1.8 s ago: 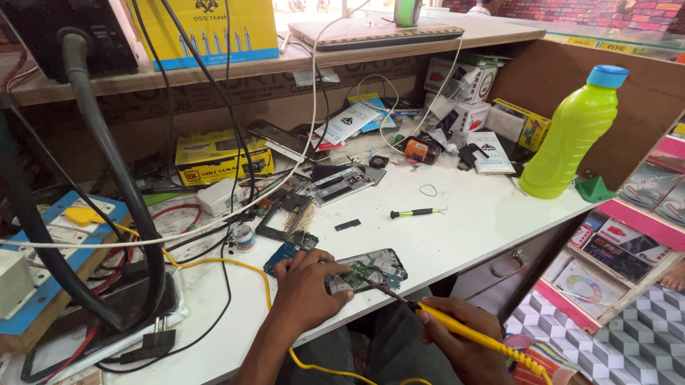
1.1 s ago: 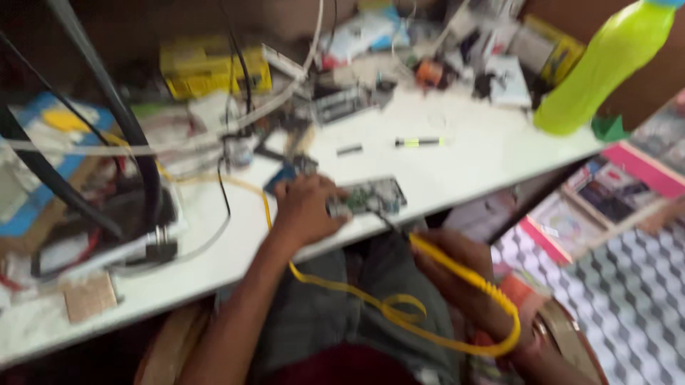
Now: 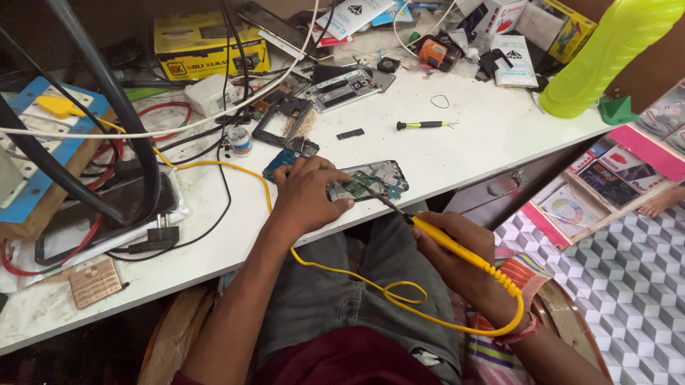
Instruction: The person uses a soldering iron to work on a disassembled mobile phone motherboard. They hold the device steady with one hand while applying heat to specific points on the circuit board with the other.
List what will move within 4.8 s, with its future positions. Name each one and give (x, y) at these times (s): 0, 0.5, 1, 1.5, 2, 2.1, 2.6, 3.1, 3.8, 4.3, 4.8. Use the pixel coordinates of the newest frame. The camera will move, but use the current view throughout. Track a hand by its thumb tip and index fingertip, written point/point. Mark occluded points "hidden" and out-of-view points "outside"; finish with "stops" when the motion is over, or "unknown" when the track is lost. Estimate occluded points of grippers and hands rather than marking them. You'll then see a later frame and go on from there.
left hand: (352, 206)/(349, 184) (351, 209)/(348, 185) (352, 208)/(348, 186) (354, 211)/(345, 186) (342, 199)/(337, 176) (342, 195)/(339, 173) (337, 185)/(335, 154) stops
right hand: (415, 231)/(422, 215) (414, 230)/(421, 215) (416, 230)/(423, 215) (437, 192)/(433, 187) (459, 151)/(444, 146) (456, 143)/(441, 141) (438, 127)/(424, 129) (428, 135)/(418, 138) (426, 141)/(418, 143) (416, 139)/(419, 136) (424, 143)/(423, 144)

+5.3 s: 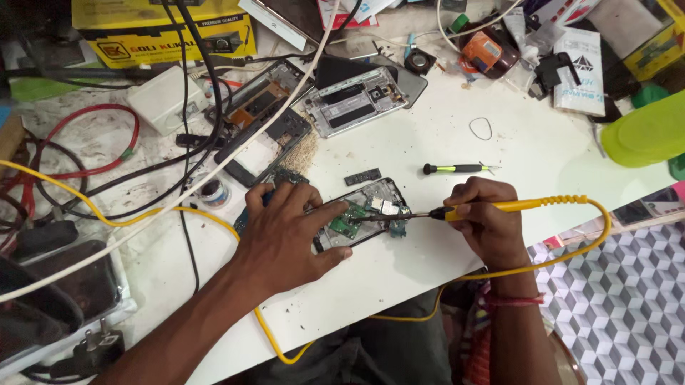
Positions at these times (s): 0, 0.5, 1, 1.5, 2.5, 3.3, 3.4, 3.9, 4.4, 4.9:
left hand: (346, 260)/(344, 212) (348, 252)/(347, 201) (348, 254)/(345, 203) (350, 251)/(345, 202) (347, 251)/(342, 199) (338, 238)/(333, 172) (336, 232)/(330, 165) (336, 227)/(307, 137) (336, 222)/(310, 137) (335, 222)/(314, 141)
right hand: (468, 215)/(463, 218) (456, 209)/(454, 211) (453, 218)/(453, 214) (456, 222)/(452, 213) (407, 246)/(416, 235) (420, 150)/(405, 136) (428, 132)/(409, 121) (437, 93)/(419, 116) (424, 98)/(411, 124) (420, 97)/(410, 122)

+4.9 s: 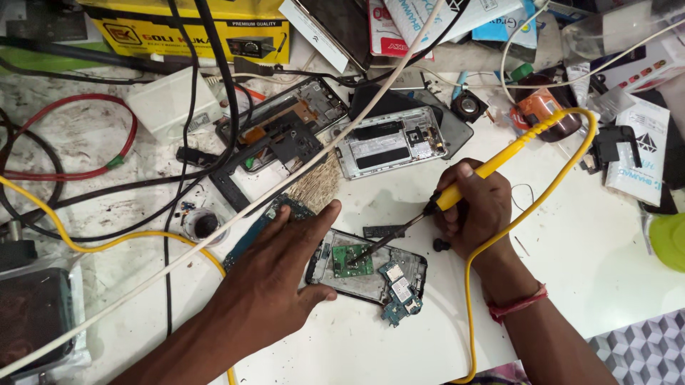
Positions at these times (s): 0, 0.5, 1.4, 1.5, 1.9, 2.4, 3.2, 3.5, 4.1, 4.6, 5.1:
left hand: (335, 298)/(331, 202) (337, 297)/(337, 256) (339, 298)/(337, 262) stops
right hand: (465, 166)/(445, 189) (473, 161)/(451, 184) (467, 162)/(447, 185) (469, 162)/(449, 186) (462, 165)/(444, 188) (462, 168)/(442, 190) (462, 166)/(445, 189) (460, 170)/(447, 188) (460, 185)/(453, 194) (468, 176)/(455, 190) (468, 179)/(457, 192)

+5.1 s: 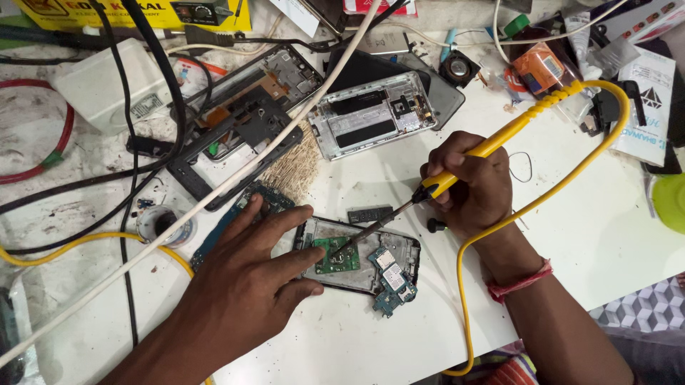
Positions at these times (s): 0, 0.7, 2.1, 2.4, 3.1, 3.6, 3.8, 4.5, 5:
right hand: (457, 159)/(446, 174) (471, 174)/(456, 181) (476, 163)/(457, 183) (472, 170)/(454, 180) (476, 160)/(454, 177) (477, 158)/(455, 176) (477, 159)/(455, 175) (476, 154)/(451, 175) (479, 152)/(456, 175)

